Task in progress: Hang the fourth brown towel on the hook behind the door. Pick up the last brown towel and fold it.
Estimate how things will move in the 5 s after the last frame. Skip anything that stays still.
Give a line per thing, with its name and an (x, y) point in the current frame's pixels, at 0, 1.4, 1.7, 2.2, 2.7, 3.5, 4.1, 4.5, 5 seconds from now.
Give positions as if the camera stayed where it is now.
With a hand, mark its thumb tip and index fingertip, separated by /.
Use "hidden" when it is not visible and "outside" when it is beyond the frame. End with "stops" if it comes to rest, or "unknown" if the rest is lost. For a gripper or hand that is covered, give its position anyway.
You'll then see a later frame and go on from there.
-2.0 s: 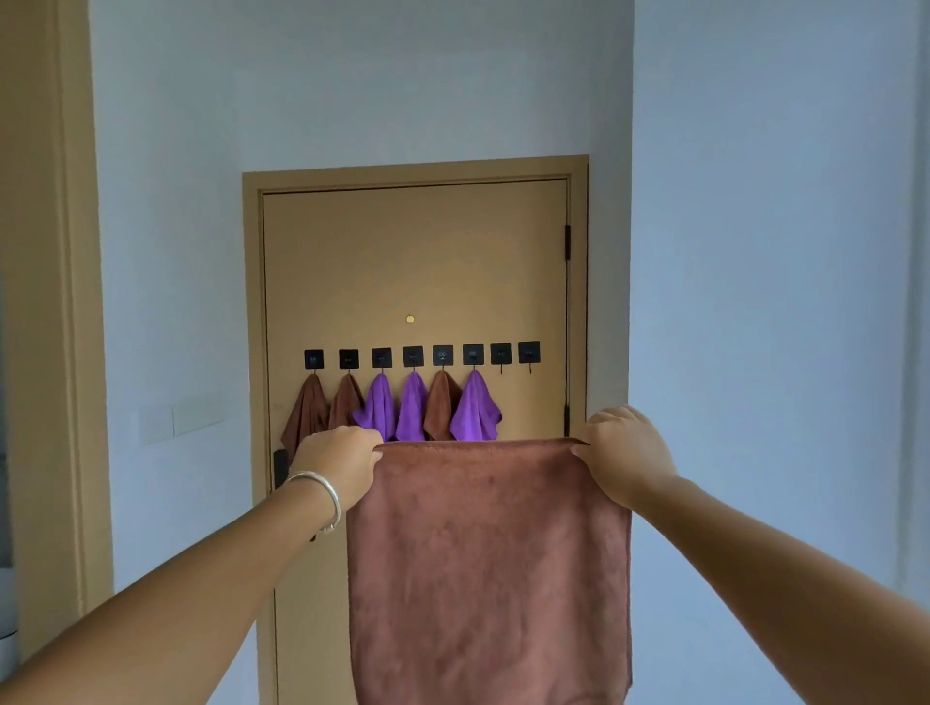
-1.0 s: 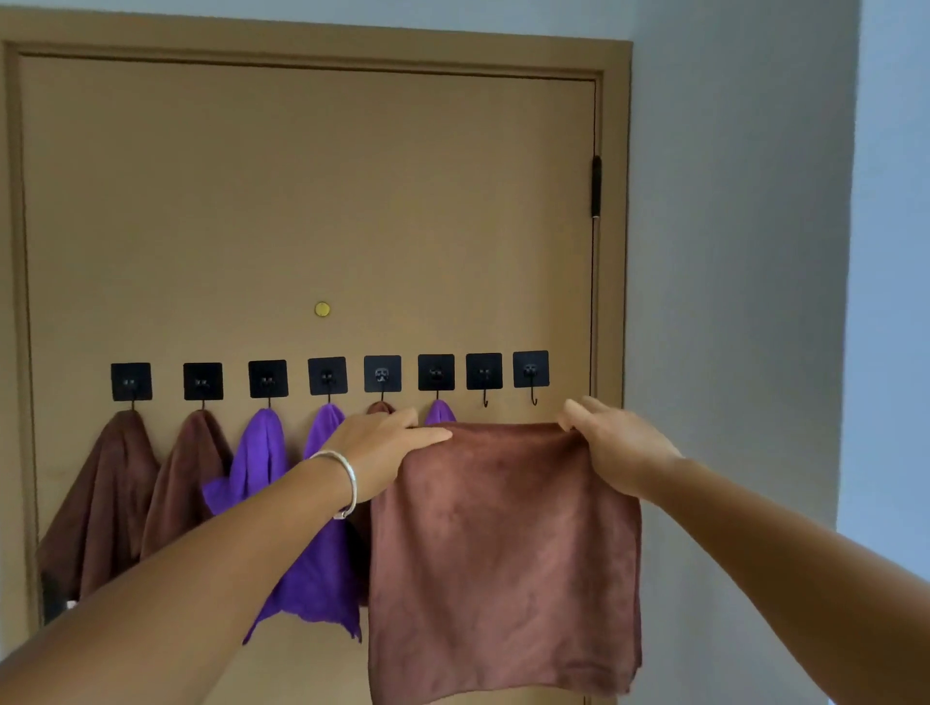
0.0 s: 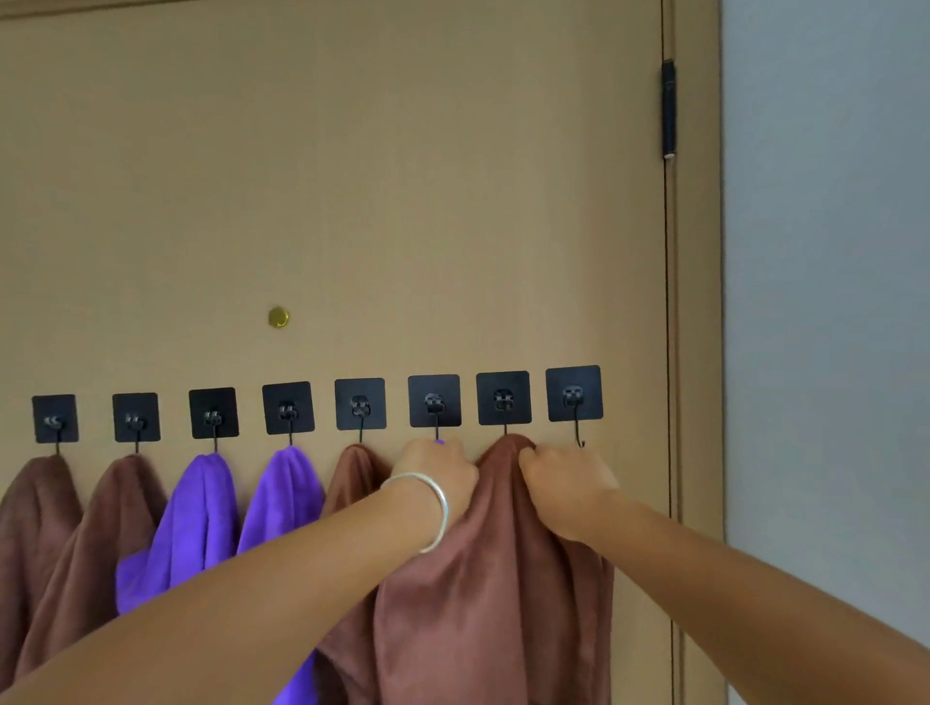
brown towel: (497, 584) (517, 593) (517, 593) hidden hidden hidden hidden hidden hidden
left hand: (455, 467)/(463, 464) (688, 473)/(695, 396) (803, 557)/(816, 453) unknown
right hand: (545, 470)/(533, 463) (753, 520)/(755, 442) (912, 653)/(908, 536) unknown

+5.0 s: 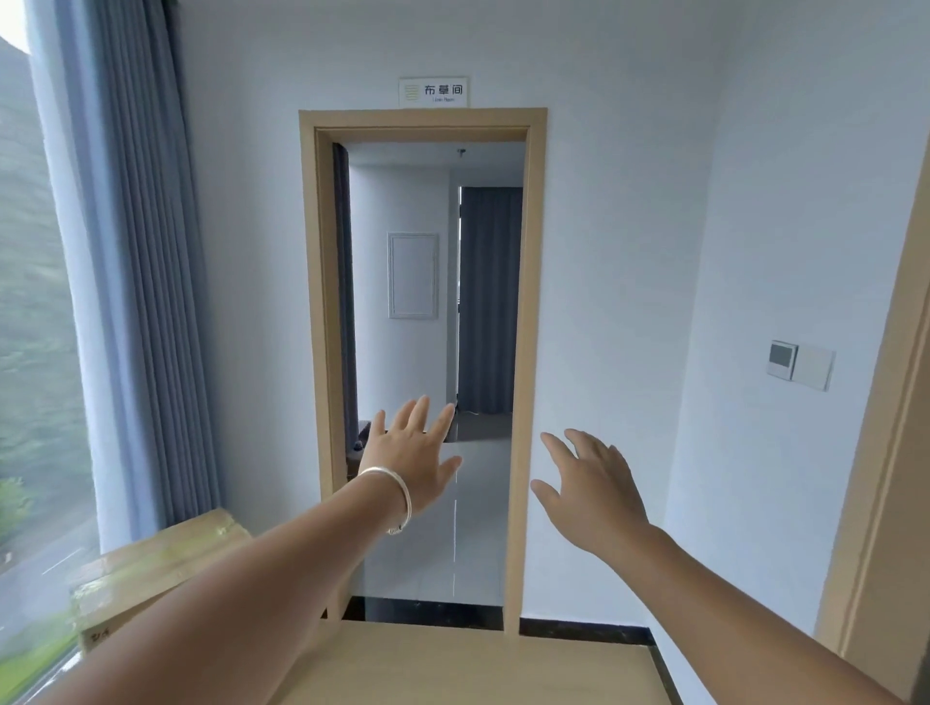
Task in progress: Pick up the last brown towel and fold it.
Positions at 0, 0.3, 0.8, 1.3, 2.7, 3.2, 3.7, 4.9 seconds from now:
left hand: (461, 452)/(451, 399) (448, 402)/(443, 366) (404, 376)/(400, 350) (282, 395)/(269, 375) outside outside outside outside
right hand: (536, 471)/(546, 428) (507, 420)/(517, 393) (445, 377)/(452, 356) (327, 389)/(327, 372) outside outside outside outside

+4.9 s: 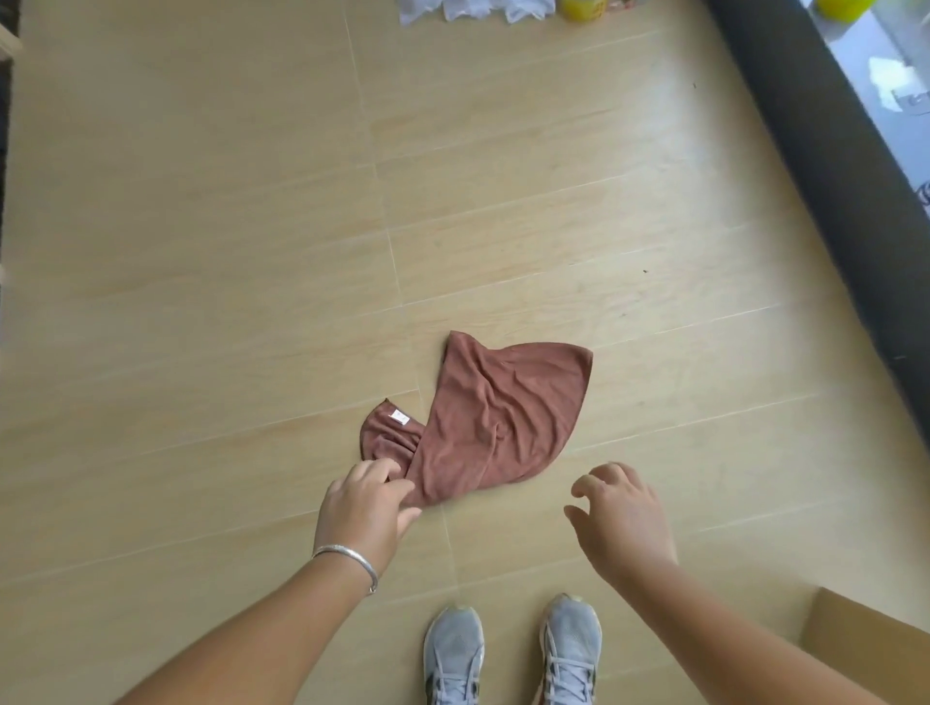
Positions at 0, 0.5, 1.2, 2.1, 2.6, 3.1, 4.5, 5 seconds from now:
brown towel: (487, 417) (487, 417) (481, 432) (469, 437) (468, 434) (464, 435) outside (429, 613)
left hand: (413, 523)/(408, 503) (466, 358)/(465, 348) (477, 378)/(467, 368) (457, 410)/(462, 406) (467, 389)/(464, 378) (437, 390)/(438, 381) outside outside
right hand: (564, 501)/(569, 482) (570, 384)/(574, 376) (579, 366)/(574, 368) (537, 359)/(547, 364) (554, 348)/(552, 345) (543, 341)/(542, 339) (417, 140)/(429, 155) (585, 684)/(583, 663)

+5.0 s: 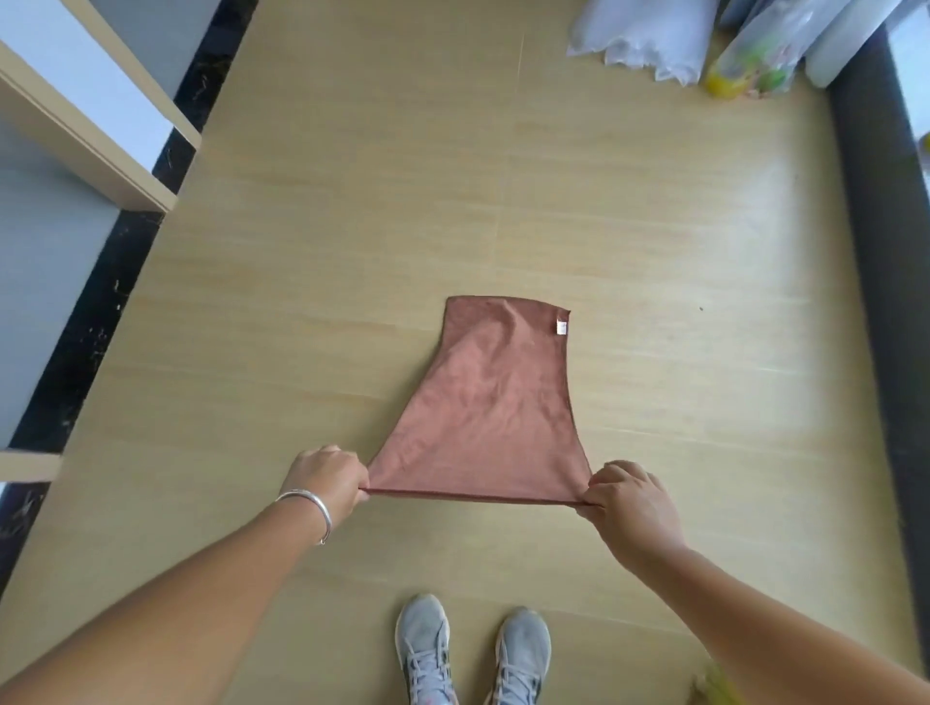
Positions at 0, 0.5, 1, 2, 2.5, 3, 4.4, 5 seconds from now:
brown towel: (491, 407) (475, 526) (487, 503) (480, 456) (478, 450) (476, 455) (484, 460) (475, 445)
left hand: (372, 484)/(370, 481) (383, 545)/(384, 547) (413, 464)/(415, 464) (429, 383)/(426, 384) (430, 379)/(431, 378) (429, 401)/(429, 400) (404, 462)/(404, 464) (419, 385)/(420, 386)
right hand: (571, 501)/(572, 496) (577, 587)/(567, 589) (555, 472)/(556, 473) (543, 396)/(548, 393) (537, 384)/(537, 383) (545, 415)/(543, 412) (563, 467)/(561, 471) (540, 382)/(547, 384)

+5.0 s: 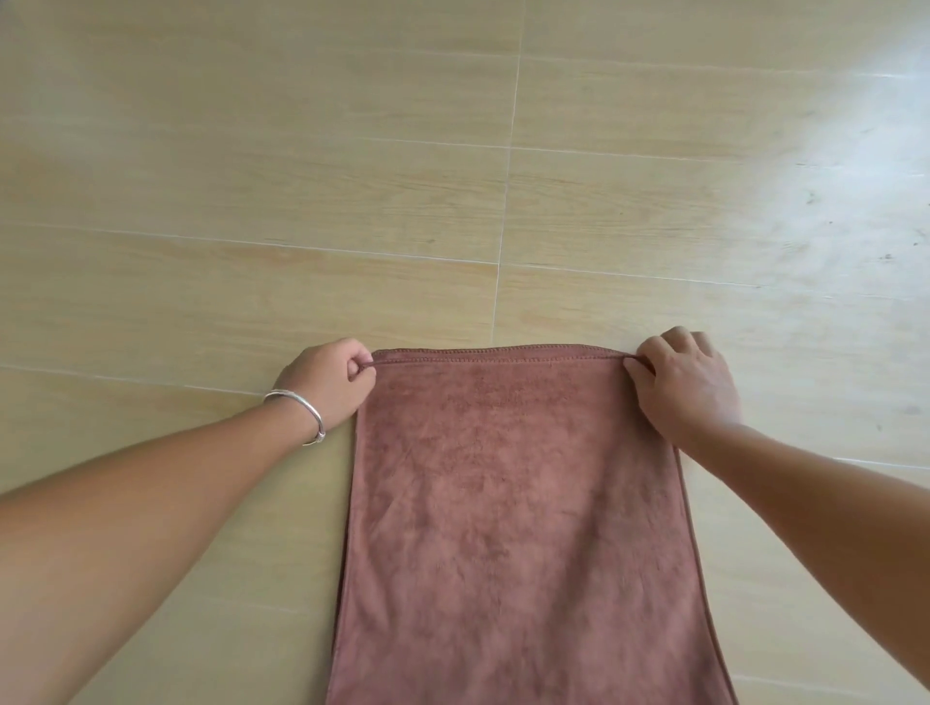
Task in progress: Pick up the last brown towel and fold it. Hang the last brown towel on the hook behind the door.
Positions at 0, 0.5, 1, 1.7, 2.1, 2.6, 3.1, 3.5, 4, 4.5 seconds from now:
brown towel: (520, 535) (535, 444) (535, 444) (535, 444) (542, 504) hidden hidden hidden hidden hidden
left hand: (367, 372)/(368, 371) (475, 476)/(463, 406) (465, 373)/(463, 311) (374, 621)/(408, 548) (332, 603)/(372, 534) unknown
right hand: (632, 356)/(642, 364) (577, 448)/(575, 397) (561, 365)/(563, 309) (630, 632)/(601, 552) (667, 633)/(632, 564) unknown

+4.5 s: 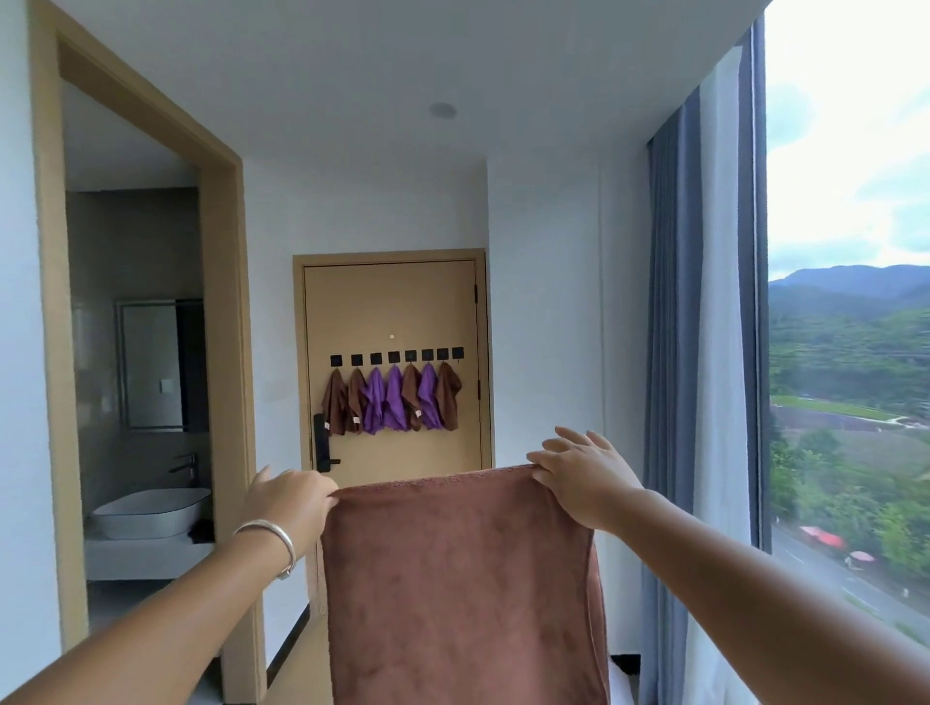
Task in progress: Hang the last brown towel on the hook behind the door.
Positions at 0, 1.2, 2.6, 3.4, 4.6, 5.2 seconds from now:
brown towel: (465, 596) (423, 446) (439, 400) (453, 386) stops
left hand: (325, 484)/(317, 513) (373, 398)/(370, 406) (412, 369)/(412, 373) (436, 358)/(441, 358) (454, 382)/(455, 375) (447, 387)/(448, 386)
right hand: (534, 465)/(524, 455) (460, 394)/(460, 395) (462, 369)/(465, 370) (470, 360)/(469, 360) (460, 375)/(461, 373) (457, 365)/(457, 362)

